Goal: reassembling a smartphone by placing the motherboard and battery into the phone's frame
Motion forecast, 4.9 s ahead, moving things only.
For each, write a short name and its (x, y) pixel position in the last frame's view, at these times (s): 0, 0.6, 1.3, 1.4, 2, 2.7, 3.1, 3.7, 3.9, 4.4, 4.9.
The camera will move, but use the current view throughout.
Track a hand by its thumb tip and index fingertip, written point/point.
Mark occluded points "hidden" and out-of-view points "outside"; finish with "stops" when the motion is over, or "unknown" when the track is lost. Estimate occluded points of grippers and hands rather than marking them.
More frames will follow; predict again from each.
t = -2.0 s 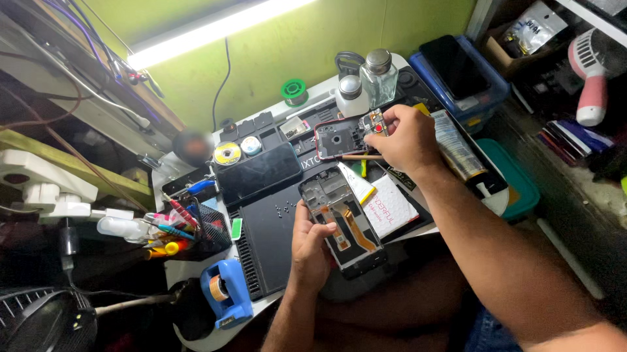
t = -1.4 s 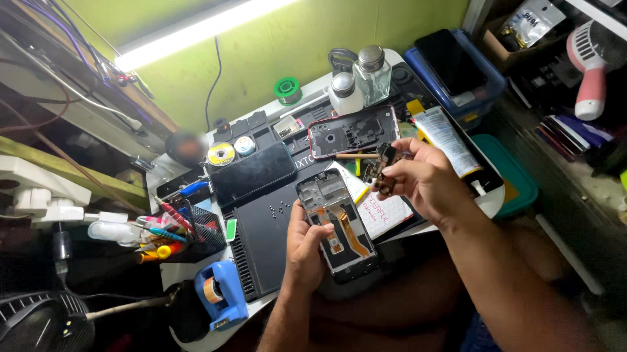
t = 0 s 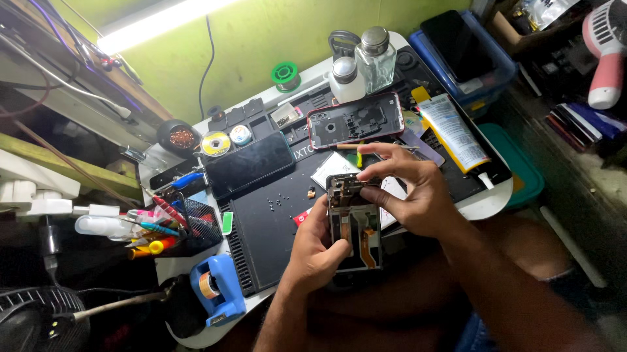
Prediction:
phone motherboard with red sticker: (352, 191) (351, 193) (353, 192) (353, 191) (354, 192) (353, 190) (353, 190) (352, 192) (351, 191) (349, 195) (342, 199)
right hand: (363, 191)/(362, 178) (361, 195)/(357, 184) (361, 188)/(360, 172) (361, 189)/(360, 172) (361, 191)/(360, 168) (361, 188)/(366, 167) (357, 186)/(369, 164) (355, 187)/(368, 168) (354, 188)/(367, 169) (352, 191)/(363, 171) (348, 195)/(356, 174)

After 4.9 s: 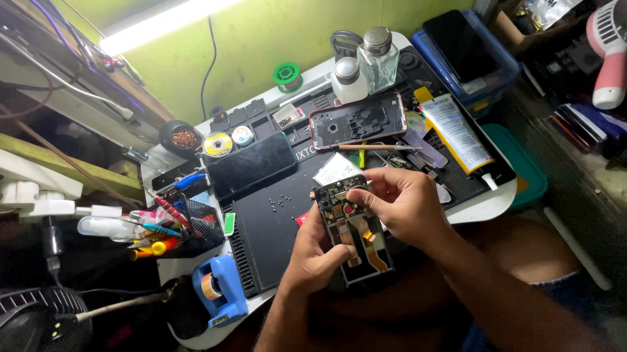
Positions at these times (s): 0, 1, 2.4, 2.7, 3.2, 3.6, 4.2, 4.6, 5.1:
left hand: (352, 246)/(351, 200) (329, 222)/(340, 200) (330, 216)/(315, 173) (330, 218)/(314, 171) (328, 218)/(314, 171) (329, 218)/(315, 173) (329, 220)/(320, 177) stops
right hand: (350, 195)/(358, 174) (363, 202)/(353, 182) stops

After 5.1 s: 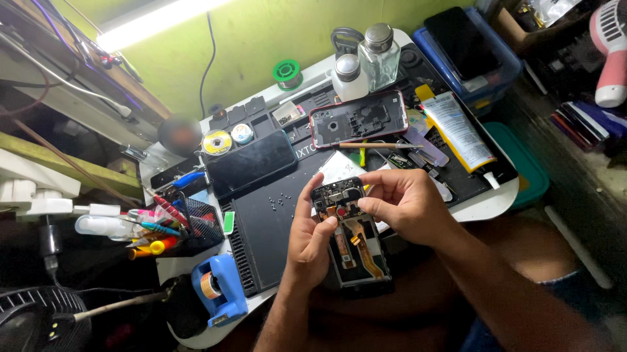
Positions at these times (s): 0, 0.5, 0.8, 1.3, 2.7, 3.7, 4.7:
right hand: (361, 202)/(353, 183) (363, 198)/(354, 181) (364, 198)/(355, 171) (347, 220)/(341, 211) (355, 205)/(370, 153) (342, 221)/(346, 177) (346, 217)/(344, 165)

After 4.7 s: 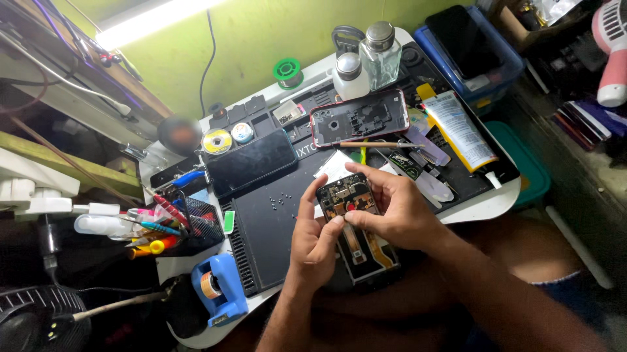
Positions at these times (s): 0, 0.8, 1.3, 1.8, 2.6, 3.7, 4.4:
smartphone frame with orange flex cables: (360, 231) (347, 239) (352, 236) stops
phone motherboard with red sticker: (348, 198) (337, 199) (339, 198) (337, 194) (338, 197) (337, 200) (335, 203)
left hand: (339, 217)/(327, 178) (323, 222)/(320, 181) (329, 220)/(321, 179) (343, 231)/(317, 176) (342, 221)/(315, 174) (341, 219)/(315, 182) (340, 219)/(316, 186)
right hand: (347, 215)/(344, 164) (360, 218)/(346, 168) (363, 220)/(350, 166) (350, 223)/(343, 160) stops

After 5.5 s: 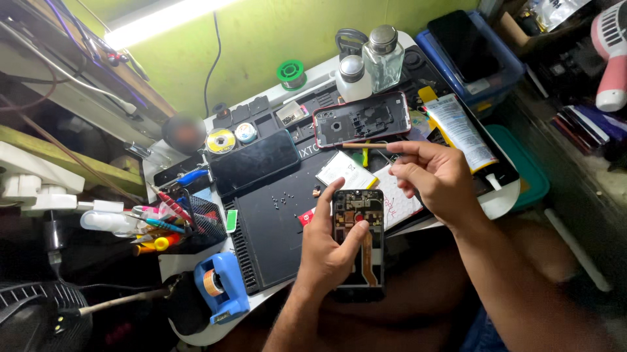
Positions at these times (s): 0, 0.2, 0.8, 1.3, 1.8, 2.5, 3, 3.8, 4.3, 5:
smartphone frame with orange flex cables: (358, 244) (361, 249) (348, 251) (353, 242) (356, 248) (356, 253) stops
phone motherboard with red sticker: (358, 214) (365, 217) (347, 216) (344, 207) (351, 212) (356, 218) (357, 218) (356, 223) stops
small camera module with copper connector: (316, 193) (316, 193) (316, 191) (339, 188) (368, 185) (356, 202) (359, 203) (354, 206) (355, 207) (362, 213)
left hand: (362, 223)/(344, 181) (367, 229)/(349, 181) (352, 228)/(350, 212) (350, 218)/(344, 206) (341, 207)/(348, 198) (346, 210)/(353, 209) (350, 209)/(354, 210) (350, 208)/(355, 213) (351, 211)/(355, 215) (354, 215)/(355, 221)
right hand: (396, 166)/(387, 148) (386, 173)/(379, 157) (319, 183)/(315, 176) (325, 176)/(329, 173) (374, 188)/(362, 180) (359, 198)/(340, 190) (363, 201)/(345, 191) (360, 204)/(350, 203) (363, 206)/(353, 206) (368, 213)/(360, 210)

